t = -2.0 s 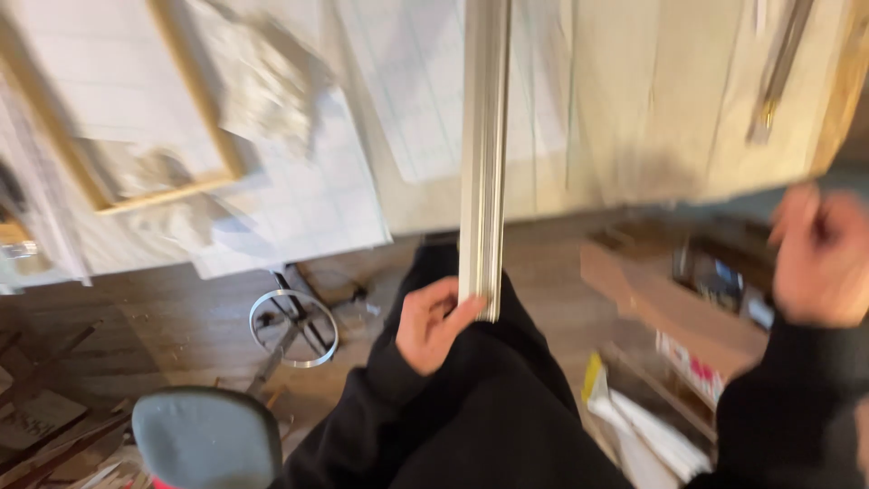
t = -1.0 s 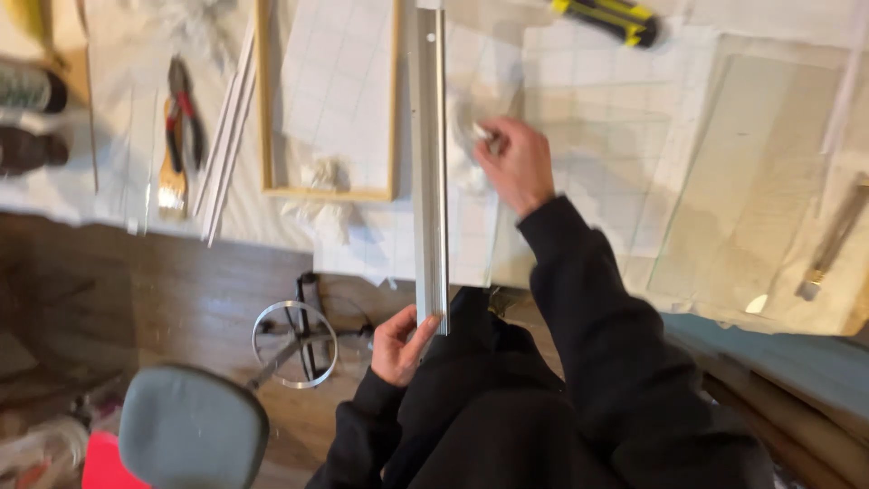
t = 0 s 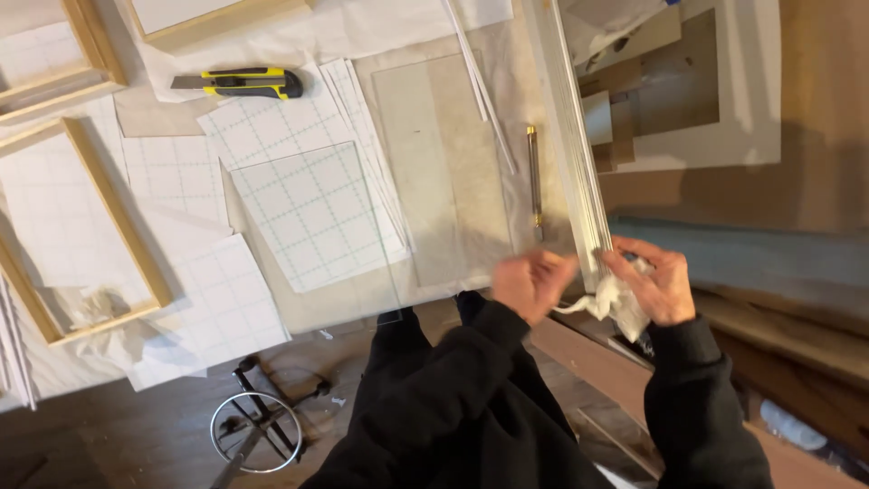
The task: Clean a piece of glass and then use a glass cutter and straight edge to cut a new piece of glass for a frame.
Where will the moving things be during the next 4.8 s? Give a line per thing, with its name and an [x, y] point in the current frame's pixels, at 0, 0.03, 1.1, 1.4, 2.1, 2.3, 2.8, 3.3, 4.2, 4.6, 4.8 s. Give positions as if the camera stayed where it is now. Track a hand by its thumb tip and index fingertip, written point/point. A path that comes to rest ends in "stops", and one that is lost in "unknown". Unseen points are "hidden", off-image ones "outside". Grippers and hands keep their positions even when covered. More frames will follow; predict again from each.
long aluminium straight edge: [570, 139] [574, 141] [563, 137] [349, 175] [349, 175] [349, 175] [349, 175] [349, 175] [349, 175] [349, 175] hidden
crumpled white paper towel: [615, 302] [621, 301] [599, 283] [596, 292] [392, 327] [393, 320] [405, 320] [421, 300] [405, 302] [317, 400] outside
clear glass sheet: [315, 238] [315, 238] [315, 238] [315, 238] [315, 238] [315, 238] [320, 265] [332, 236] [311, 241] [128, 394] outside
brass-tipped glass cutter: [535, 179] [535, 179] [547, 155] [546, 176] [546, 176] [546, 176] [546, 176] [546, 176] [546, 176] hidden hidden
left hand: [569, 258]/[557, 264] [564, 246]/[547, 258] [566, 166]/[541, 177] [539, 279]/[525, 267] [338, 374]/[341, 363] [316, 376]/[324, 356] [353, 350]/[355, 341] [378, 325]/[379, 324] [361, 325]/[361, 320] outside/[212, 476] outside
right hand: [608, 262]/[606, 247] [613, 260]/[612, 246] [621, 244]/[625, 242] [599, 316]/[588, 283] [330, 432]/[325, 419] [336, 425]/[333, 415] [252, 262]/[254, 251] [297, 204]/[297, 195] [406, 207]/[407, 198] [264, 214]/[269, 206] [8, 379]/[31, 359]

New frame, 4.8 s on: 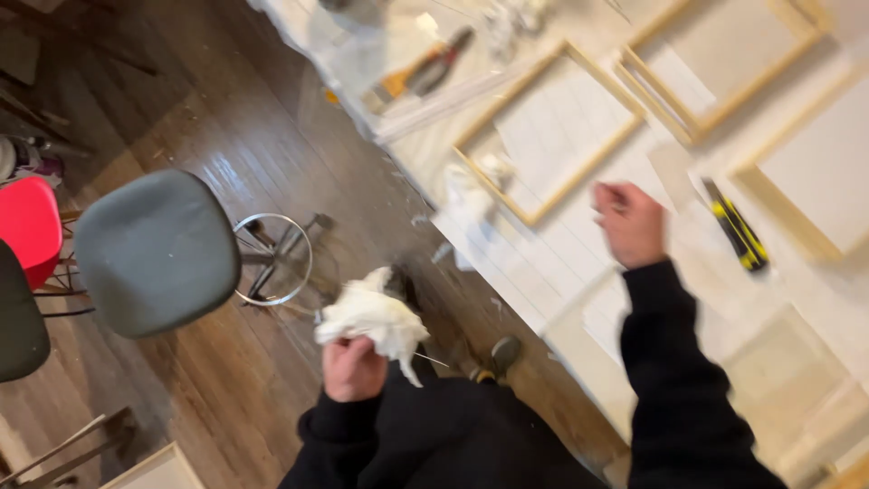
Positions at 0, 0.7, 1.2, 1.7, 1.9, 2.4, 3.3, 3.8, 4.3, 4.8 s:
crumpled white paper towel: [372, 315] [158, 115] [174, 89] [197, 85] [196, 85] [194, 82] stops
clear glass sheet: [434, 217] outside outside outside outside outside outside outside outside outside
red and black pliers: [434, 65] [501, 80] [481, 62] [391, 32] [387, 31] outside outside outside outside outside
left hand: [372, 337]/[369, 303] [163, 130]/[142, 106] [173, 104]/[161, 79] [191, 100]/[185, 71] [190, 100]/[185, 72] [186, 95]/[181, 69] stops
right hand: [595, 193]/[597, 193] [477, 70]/[506, 89] [475, 64]/[467, 58] [377, 22]/[356, 11] [363, 22]/[353, 19] outside outside outside outside outside

